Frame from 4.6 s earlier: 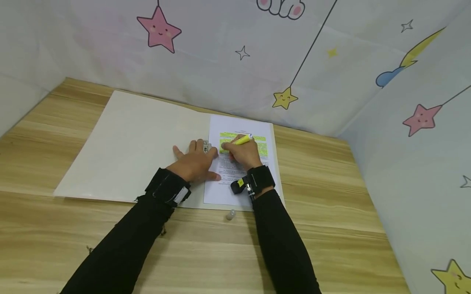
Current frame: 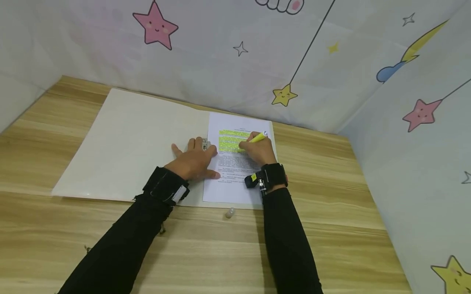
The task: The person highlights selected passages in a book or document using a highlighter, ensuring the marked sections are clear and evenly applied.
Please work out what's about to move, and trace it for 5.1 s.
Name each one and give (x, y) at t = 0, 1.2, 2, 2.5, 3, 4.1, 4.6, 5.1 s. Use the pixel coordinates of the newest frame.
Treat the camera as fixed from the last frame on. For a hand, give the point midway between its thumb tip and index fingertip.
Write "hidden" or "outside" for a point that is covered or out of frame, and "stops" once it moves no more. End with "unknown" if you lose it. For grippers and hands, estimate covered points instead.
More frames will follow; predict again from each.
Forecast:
yellow highlighter: (256, 139) (263, 138) (267, 139) (270, 140) (272, 140) (278, 141) (280, 141) (283, 141)
right hand: (241, 146) (247, 147) (251, 147) (253, 147) (256, 147) (261, 147) (263, 148) (265, 148)

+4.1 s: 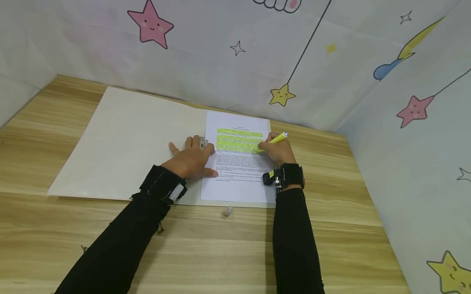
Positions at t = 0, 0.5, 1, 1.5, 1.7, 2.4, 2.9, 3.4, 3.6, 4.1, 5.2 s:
yellow highlighter: (276, 140) (278, 140) (281, 141) (281, 140) (281, 140) (291, 139) (244, 136) (237, 139) stops
right hand: (259, 147) (261, 148) (264, 148) (265, 148) (266, 148) (271, 141) (228, 140) (220, 144) stops

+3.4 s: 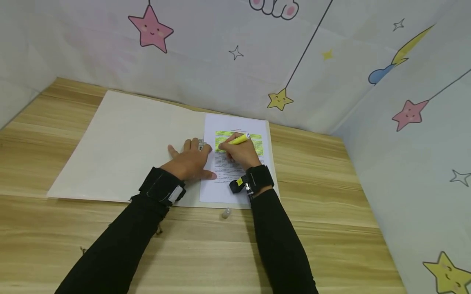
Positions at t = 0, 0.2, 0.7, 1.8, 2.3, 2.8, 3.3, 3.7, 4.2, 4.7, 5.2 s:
yellow highlighter: (235, 141) (234, 142) (234, 142) (236, 142) (238, 143) (240, 142) (242, 142) (245, 142) (247, 142) stops
right hand: (219, 147) (218, 147) (218, 148) (219, 149) (222, 150) (223, 150) (226, 151) (228, 151) (230, 151) (233, 151) (235, 151)

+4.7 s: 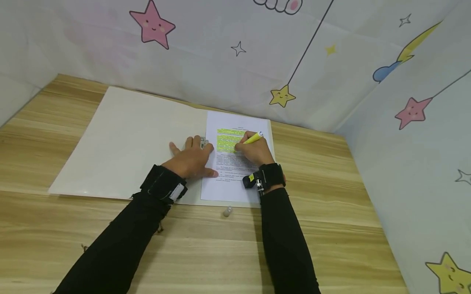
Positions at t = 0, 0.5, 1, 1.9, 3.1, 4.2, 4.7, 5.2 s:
yellow highlighter: (250, 140) (252, 140) (254, 141) (258, 141) (264, 141) (271, 142) (273, 143) (274, 143)
right hand: (234, 148) (237, 148) (240, 149) (244, 149) (248, 150) (254, 151) stops

